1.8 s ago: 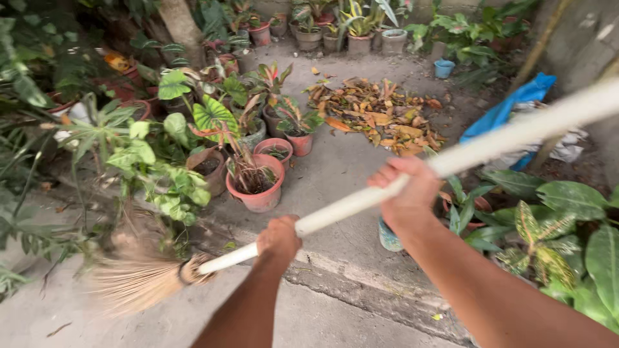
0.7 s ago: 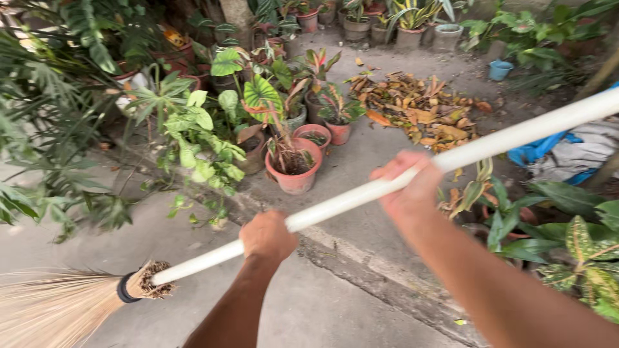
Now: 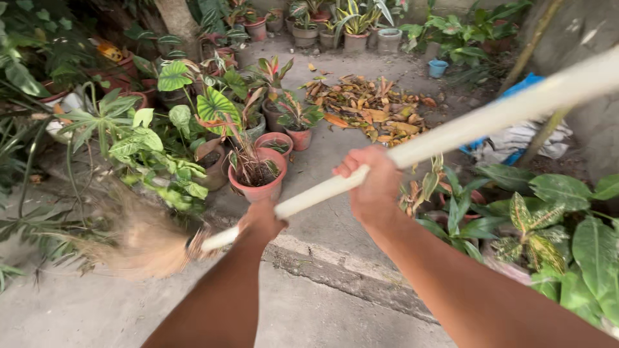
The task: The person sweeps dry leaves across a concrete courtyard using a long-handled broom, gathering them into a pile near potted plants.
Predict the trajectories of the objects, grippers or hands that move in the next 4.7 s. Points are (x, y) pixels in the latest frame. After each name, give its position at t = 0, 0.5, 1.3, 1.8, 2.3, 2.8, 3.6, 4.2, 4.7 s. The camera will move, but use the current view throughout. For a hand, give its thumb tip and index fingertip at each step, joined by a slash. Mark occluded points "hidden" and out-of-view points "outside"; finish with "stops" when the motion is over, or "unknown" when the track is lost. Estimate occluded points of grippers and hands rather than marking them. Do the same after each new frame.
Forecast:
long-handled stick broom: (280, 212) (298, 192) (229, 255) (146, 231) (122, 318) outside outside outside outside
left hand: (287, 225)/(277, 208) (335, 176)/(330, 172) (227, 264)/(225, 253) (199, 220)/(196, 204) (131, 329)/(126, 309) (50, 293)/(62, 275) outside outside outside
right hand: (363, 153)/(372, 159) (460, 68)/(466, 80) (308, 163)/(317, 171) (306, 97)/(311, 110) (187, 204)/(191, 196) (186, 141)/(202, 161) outside/(18, 207) outside outside

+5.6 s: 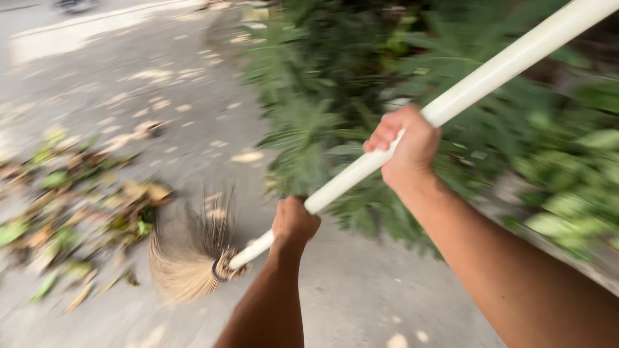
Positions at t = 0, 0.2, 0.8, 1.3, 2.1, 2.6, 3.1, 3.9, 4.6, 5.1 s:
long-handled stick broom: (311, 205) (197, 252) (130, 306) (280, 246) outside outside hidden hidden hidden hidden
scattered brown and green leaves: (77, 208) (28, 226) (38, 209) stops
left hand: (312, 216)/(311, 203) (205, 261)/(203, 247) (125, 323)/(134, 305) (311, 214)/(311, 188) outside outside unknown
right hand: (393, 116)/(406, 129) (243, 159)/(259, 166) (230, 156)/(244, 168) outside/(602, 23) outside unknown

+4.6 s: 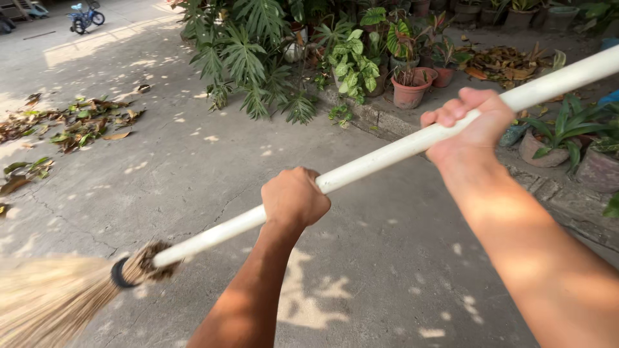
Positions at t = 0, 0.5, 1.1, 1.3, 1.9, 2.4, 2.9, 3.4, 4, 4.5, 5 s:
long-handled stick broom: (295, 198) (223, 312) (136, 255) (120, 212) (74, 176) (68, 112) outside (57, 98) (139, 51) (107, 58) (14, 84)
scattered brown and green leaves: (73, 124) (73, 124) (73, 124) (73, 124) (73, 124) (73, 124) (73, 124) (73, 124) (73, 124) (31, 76) (27, 82)
left hand: (311, 196)/(319, 189) (234, 322)/(235, 301) (162, 246)/(182, 230) (151, 208)/(167, 196) (82, 184)/(94, 181) (88, 119)/(97, 114) outside/(1, 180) (57, 98)/(66, 98) (143, 46)/(152, 48) (123, 75)/(128, 71) (20, 99)/(25, 99)
right hand: (468, 92)/(474, 108) (279, 181)/(295, 190) (312, 123)/(319, 137) (253, 101)/(264, 117) (144, 85)/(148, 87) (120, 34)/(127, 41) (23, 92)/(33, 95) (114, 33)/(120, 39) (184, 0)/(185, 7) (110, 14)/(114, 16) (35, 37)/(42, 40)

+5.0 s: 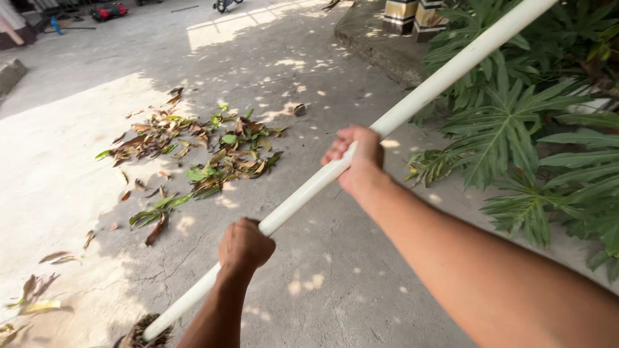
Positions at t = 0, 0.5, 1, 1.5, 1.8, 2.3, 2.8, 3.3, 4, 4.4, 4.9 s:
long-handled stick broom: (267, 226) (401, 194) (525, 130) (399, 132) (404, 109) (444, 69) (349, 89) (233, 123) (286, 63) (331, 21) (291, 63)
scattered brown and green leaves: (198, 150) (198, 150) (198, 150) (279, 87) (277, 80) (277, 80) (256, 51) (180, 69) (209, 59) (209, 59) (199, 43)
left hand: (261, 245)/(265, 236) (408, 198)/(412, 192) (536, 140)/(535, 131) (391, 150)/(390, 146) (408, 110)/(410, 110) (455, 80)/(461, 75) (348, 108)/(351, 102) (231, 139)/(233, 138) (289, 68)/(293, 68) (337, 33)/(343, 30) (294, 85)/(296, 80)
right hand: (342, 131)/(354, 140) (579, 114)/(585, 128) outside (479, 63)/(489, 70) (531, 27)/(535, 39) outside (401, 27)/(404, 32) (271, 70)/(275, 72) (355, 7)/(359, 15) outside (318, 9)/(322, 11)

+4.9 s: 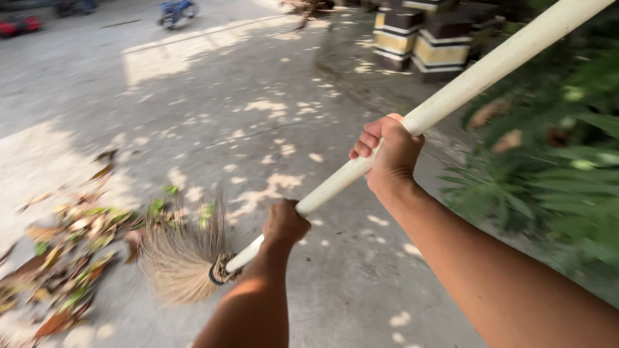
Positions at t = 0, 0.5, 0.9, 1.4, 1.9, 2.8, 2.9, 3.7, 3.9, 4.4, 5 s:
long-handled stick broom: (304, 208) (49, 341) (53, 300) (245, 165) (282, 132) (199, 132) (217, 119) (183, 159) (136, 177) (186, 122) (207, 119)
scattered brown and green leaves: (73, 251) outside (72, 243) (72, 243) (72, 243) (72, 243) (72, 243) (18, 165) outside (43, 153) (63, 147)
left hand: (300, 221)/(300, 205) outside/(76, 340) (70, 298)/(79, 290) (267, 166)/(271, 160) (283, 150)/(286, 140) (208, 126)/(213, 126) (229, 120)/(233, 119) (198, 181)/(197, 171) (148, 194)/(150, 188) (196, 124)/(205, 117) (222, 143)/(221, 130)
right hand: (374, 127)/(386, 135) (79, 221)/(92, 224) (145, 145)/(159, 154) (388, 83)/(392, 95) (342, 61)/(349, 67) (280, 40)/(287, 49) (313, 36)/(318, 47) (217, 78)/(219, 82) (178, 93)/(181, 96) (285, 24)/(293, 35) (241, 57)/(247, 60)

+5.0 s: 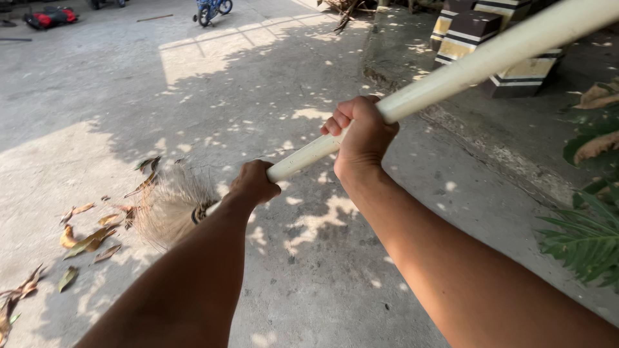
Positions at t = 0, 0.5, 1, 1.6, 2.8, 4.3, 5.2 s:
long-handled stick broom: (275, 174) (41, 343) outside (240, 165) (148, 161) (323, 79) (179, 144)
scattered brown and green leaves: (92, 237) outside outside outside outside hidden hidden
left hand: (280, 191)/(278, 172) (68, 346)/(67, 335) outside (249, 172)/(254, 167) (162, 180)/(164, 173) (323, 94)/(335, 89) (183, 167)/(186, 163)
right hand: (346, 108)/(357, 114) (78, 230)/(85, 231) (94, 199)/(107, 204) (355, 82)/(361, 92) (184, 93)/(186, 94) (429, 42)/(430, 50) (209, 74)/(213, 74)

